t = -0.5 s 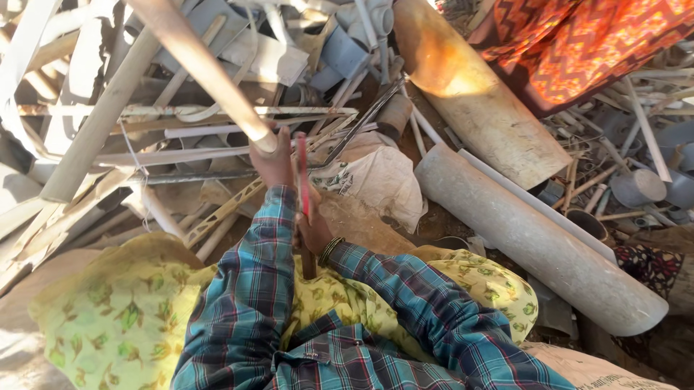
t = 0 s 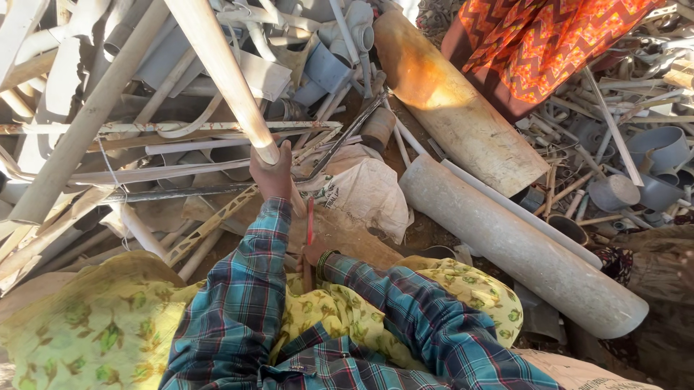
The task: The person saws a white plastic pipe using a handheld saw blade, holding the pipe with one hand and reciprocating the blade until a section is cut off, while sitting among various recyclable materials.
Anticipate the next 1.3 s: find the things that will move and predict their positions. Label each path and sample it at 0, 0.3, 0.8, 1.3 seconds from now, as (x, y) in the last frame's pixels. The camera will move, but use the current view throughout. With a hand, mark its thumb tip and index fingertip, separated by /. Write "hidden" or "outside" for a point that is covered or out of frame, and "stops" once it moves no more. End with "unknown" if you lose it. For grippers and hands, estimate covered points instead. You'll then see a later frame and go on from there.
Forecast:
long white plastic pipe: (231, 85) (206, 88) (160, 86) (166, 79)
red handheld saw: (309, 233) (297, 218) (313, 237) (295, 205)
left hand: (289, 143)/(279, 139) (274, 148)/(263, 145) (273, 155)/(261, 153) (276, 163)/(269, 162)

